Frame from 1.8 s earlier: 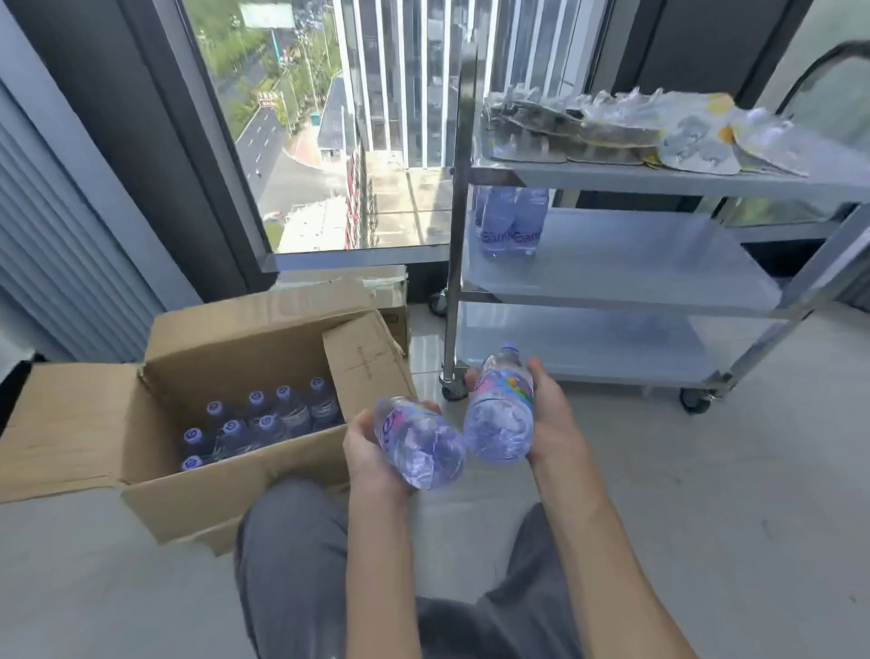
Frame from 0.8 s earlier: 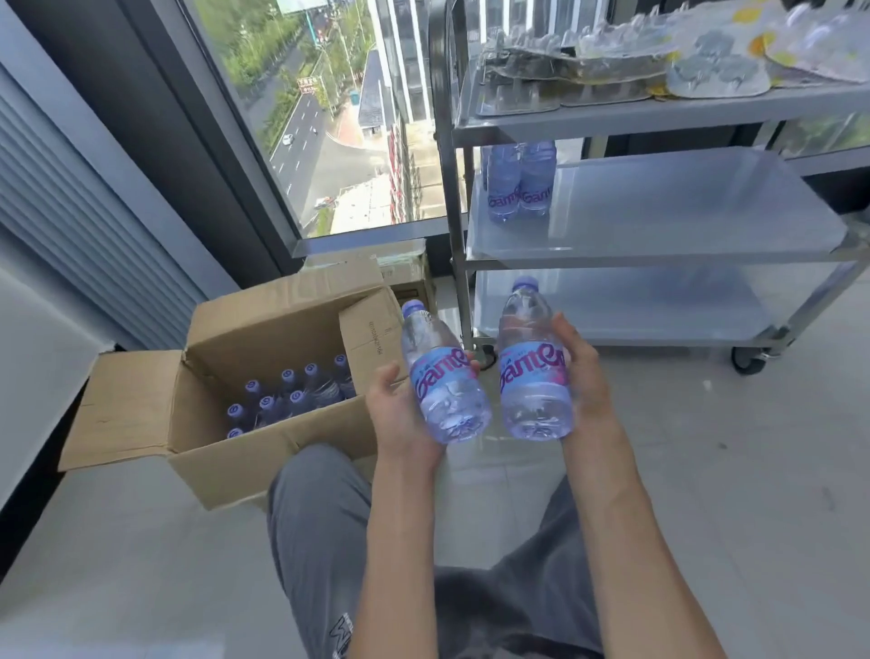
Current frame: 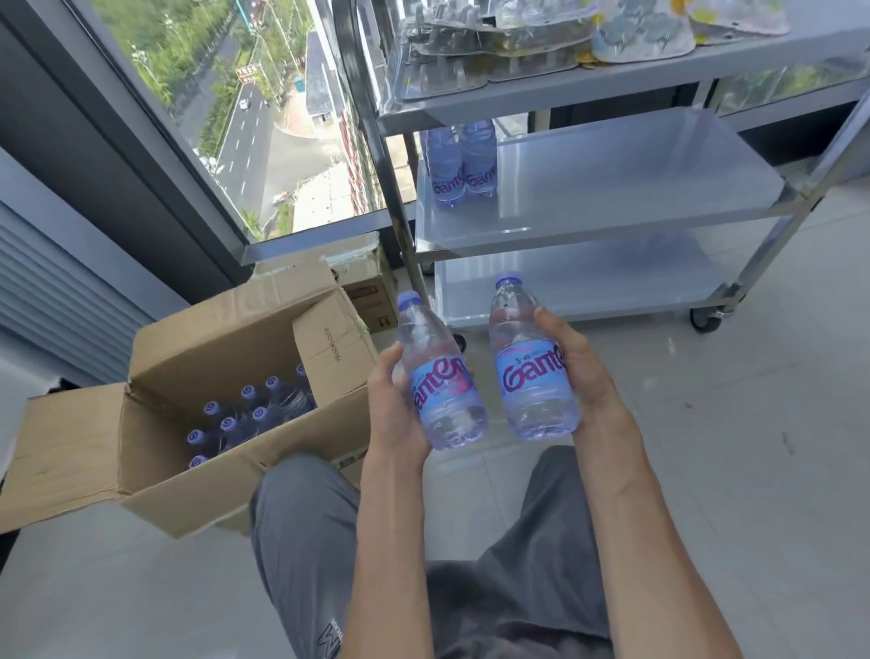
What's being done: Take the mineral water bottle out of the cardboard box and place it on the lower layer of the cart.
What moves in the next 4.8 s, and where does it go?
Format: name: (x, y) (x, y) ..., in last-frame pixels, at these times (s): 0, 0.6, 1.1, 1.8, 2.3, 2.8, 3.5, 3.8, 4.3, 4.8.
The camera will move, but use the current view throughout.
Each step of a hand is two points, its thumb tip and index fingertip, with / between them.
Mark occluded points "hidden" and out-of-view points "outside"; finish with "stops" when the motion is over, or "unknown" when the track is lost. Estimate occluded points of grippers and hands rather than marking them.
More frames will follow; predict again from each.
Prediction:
Ganten water bottle: (440, 376) (458, 357) (454, 290) (449, 178) (448, 177) (444, 172) stops
Ganten water bottle: (530, 363) (528, 365) (512, 300) (542, 282) (521, 215) (492, 167) (484, 169) stops
left hand: (416, 343)/(455, 351) (449, 320)/(486, 323) (463, 275)/(453, 270) (456, 175)/(442, 164) (450, 178)/(427, 163) (447, 177)/(425, 162) (454, 174)/(429, 159) (462, 169)/(432, 164) (457, 198)/(432, 175) (452, 201)/(420, 176)
right hand: (525, 312)/(494, 328) (514, 326)/(509, 333) (498, 269)/(508, 257) (536, 279)/(546, 255) (510, 221)/(533, 198) (484, 168)/(507, 149) (477, 195)/(497, 178) (475, 195)/(499, 181) (479, 202)/(497, 183) (485, 206)/(497, 188)

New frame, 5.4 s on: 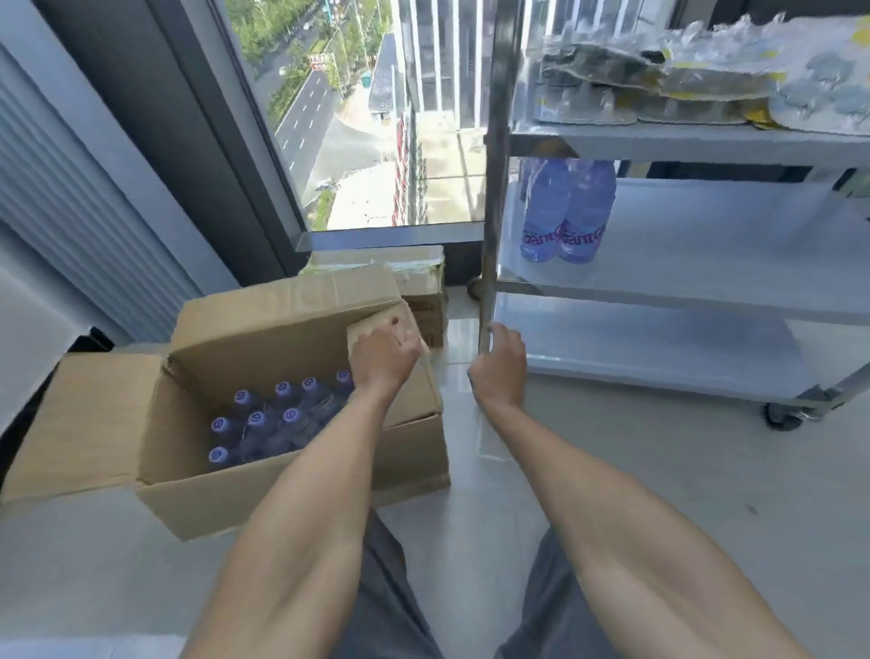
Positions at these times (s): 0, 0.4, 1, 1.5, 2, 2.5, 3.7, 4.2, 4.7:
Ganten water bottle: hidden (280, 434) (294, 426) (303, 422) (278, 384) (283, 369) (644, 358) (711, 364) (641, 346)
Ganten water bottle: hidden hidden hidden (356, 385) (304, 347) (391, 311) (765, 400) outside (812, 417)
left hand: (408, 329)/(400, 321) (243, 425)/(235, 420) (293, 409)/(276, 393) (302, 419)/(292, 418) (244, 366)/(247, 367) (232, 386)/(253, 367) (666, 304)/(648, 324) (721, 324)/(744, 339) (668, 303)/(695, 321)
right hand: (488, 360)/(490, 328) (332, 392)/(323, 377) (323, 394)/(327, 368) (351, 386)/(346, 378) (301, 336)/(302, 328) (451, 296)/(434, 290) (804, 340)/(767, 355) outside/(863, 404) (839, 341)/(744, 368)

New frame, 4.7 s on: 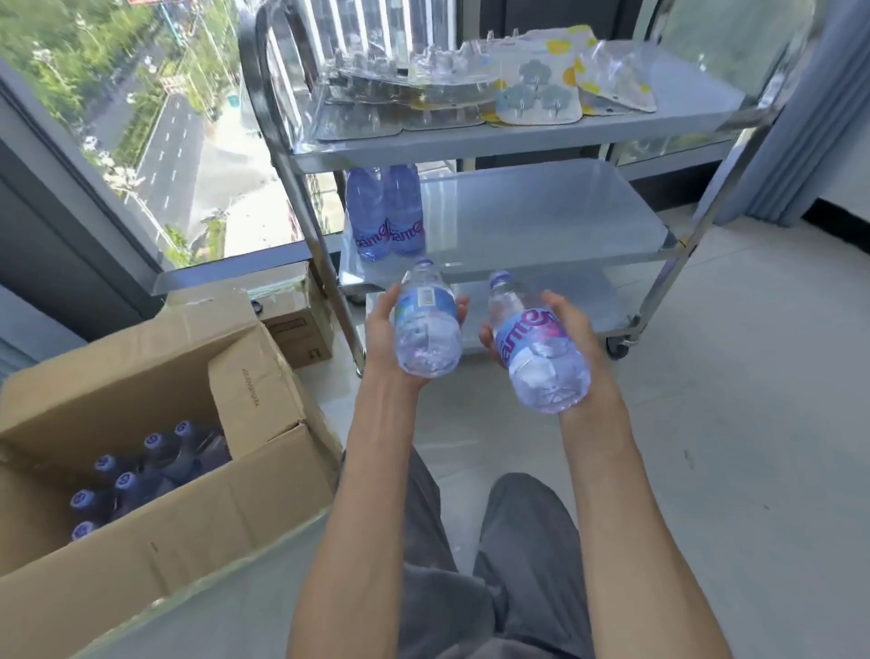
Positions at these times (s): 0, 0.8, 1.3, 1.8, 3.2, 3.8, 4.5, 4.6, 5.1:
Ganten water bottle: (426, 319) (446, 340) (428, 346) (464, 318) (463, 202) (457, 187) (447, 176) (445, 176) (436, 171)
Ganten water bottle: (536, 345) (523, 358) (520, 364) (513, 316) (501, 200) (490, 179) (480, 172) stops
left hand: (424, 281)/(455, 290) (427, 295)/(472, 327) (412, 309)/(451, 331) (473, 301)/(475, 302) (468, 222)/(439, 191) (452, 205)/(423, 180) (455, 203)/(431, 201) (453, 201)/(427, 201) (437, 192)/(418, 189)
right hand: (536, 285)/(492, 320) (514, 312)/(496, 332) (508, 328)/(497, 349) (494, 304)/(504, 303) (494, 218)/(512, 196) (478, 204)/(499, 184) stops

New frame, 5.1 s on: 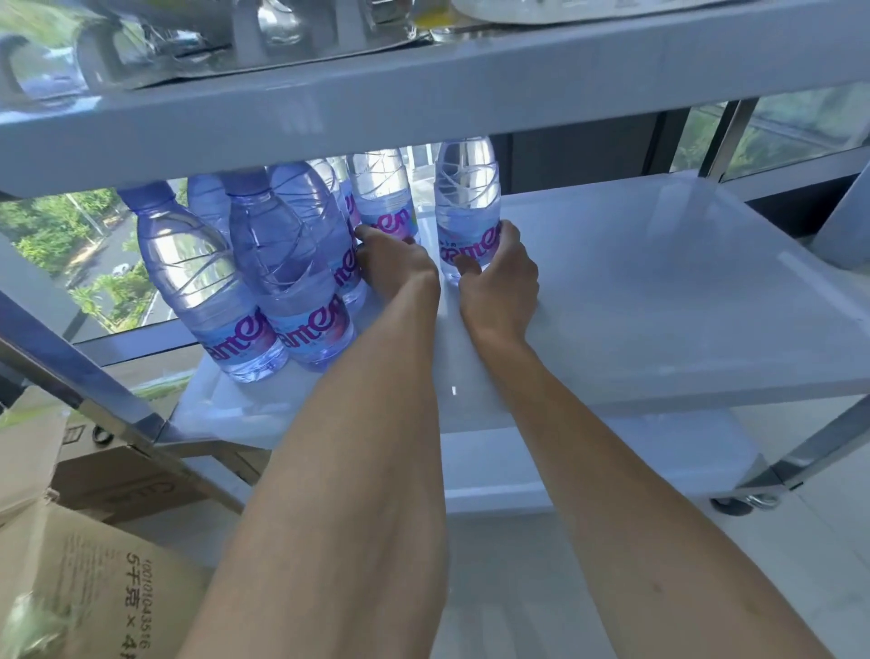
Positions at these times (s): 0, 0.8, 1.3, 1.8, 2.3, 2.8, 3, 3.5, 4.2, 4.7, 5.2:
Ganten water bottle: (204, 288) (204, 288) (204, 288) (206, 280) (209, 270) (225, 291) stops
Ganten water bottle: (468, 207) (416, 220) (381, 228) (373, 217) (370, 207) (375, 223) stops
left hand: (395, 239)/(363, 234) (393, 350)/(399, 356) (293, 367)/(267, 369) (252, 335)/(179, 323) (251, 330)/(178, 318) (215, 359)/(120, 342) (120, 523)/(78, 471) outside outside outside outside
right hand: (463, 255)/(497, 228) (411, 258)/(444, 236) (384, 263)/(412, 238) (390, 261)/(416, 246) (398, 265)/(416, 236) (405, 342)/(422, 280) (359, 458)/(378, 374) outside outside outside outside

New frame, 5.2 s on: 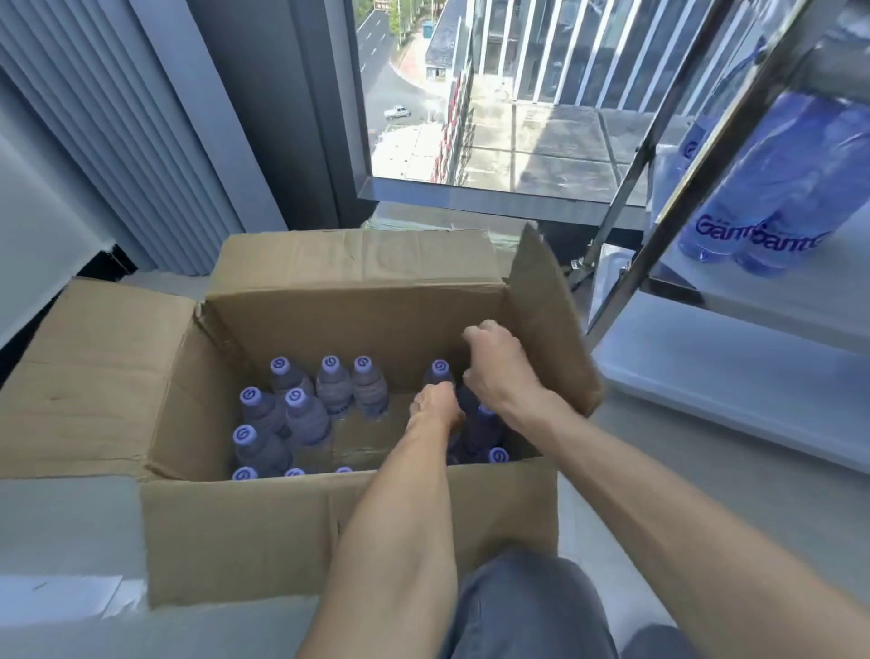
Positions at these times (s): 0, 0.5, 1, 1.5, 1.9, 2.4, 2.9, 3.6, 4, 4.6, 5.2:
Ganten water bottle: (442, 424) (412, 410) (344, 354) (379, 365) (681, 413) outside outside outside outside outside outside
Ganten water bottle: hidden (479, 434) (418, 372) (520, 255) (834, 413) outside outside outside hidden hidden hidden
left hand: (458, 413)/(449, 401) (396, 386)/(390, 383) (282, 335)/(309, 339) (337, 321)/(369, 326) (571, 299)/(587, 315) (835, 442)/(847, 454) outside outside outside outside outside
right hand: (477, 367)/(471, 352) (480, 408)/(478, 401) (443, 338)/(448, 339) (614, 201)/(568, 223) (781, 355)/(727, 344) outside outside outside outside outside outside

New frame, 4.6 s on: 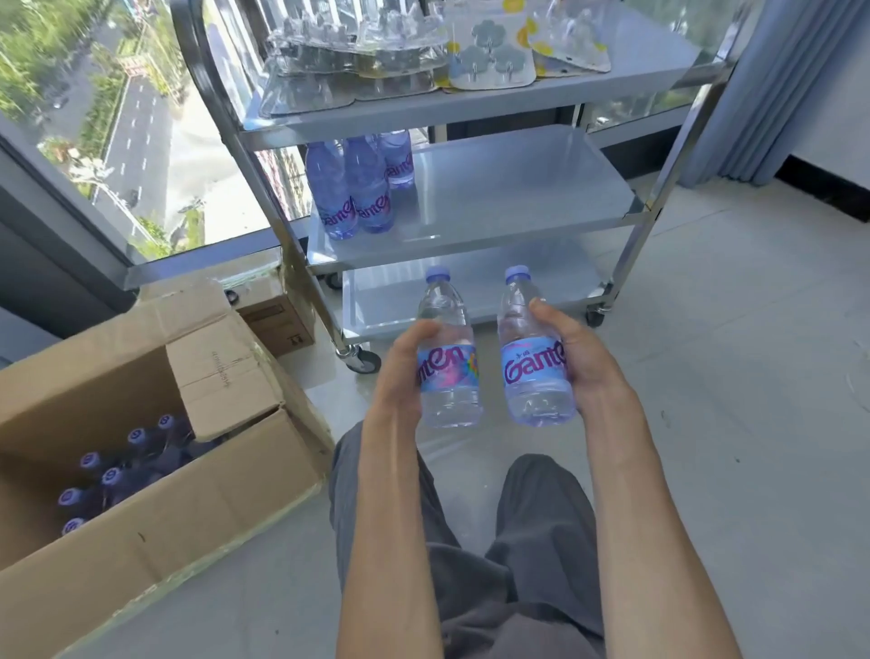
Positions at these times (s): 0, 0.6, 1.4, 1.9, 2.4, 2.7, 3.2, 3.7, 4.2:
Ganten water bottle: (446, 352) (423, 370) (409, 395) (415, 376) (403, 227) (386, 204) (387, 202) (381, 192) (421, 193)
Ganten water bottle: (533, 351) (491, 354) (470, 394) (469, 385) (469, 216) (449, 156) (411, 155) (401, 151) (401, 151)
left hand: (442, 331)/(464, 339) (426, 334)/(441, 352) (401, 358)/(430, 375) (414, 359)/(411, 362) (421, 225)/(402, 219) (401, 202)/(377, 202) (398, 194)/(373, 190) (393, 196)/(366, 185) (428, 204)/(417, 189)
right hand: (522, 309)/(509, 322) (492, 314)/(483, 326) (465, 335)/(457, 357) (461, 340)/(465, 346) (461, 229)/(471, 223) (439, 174)/(447, 166) (396, 154)/(410, 148) (420, 174)/(426, 156) (412, 226)/(429, 208)

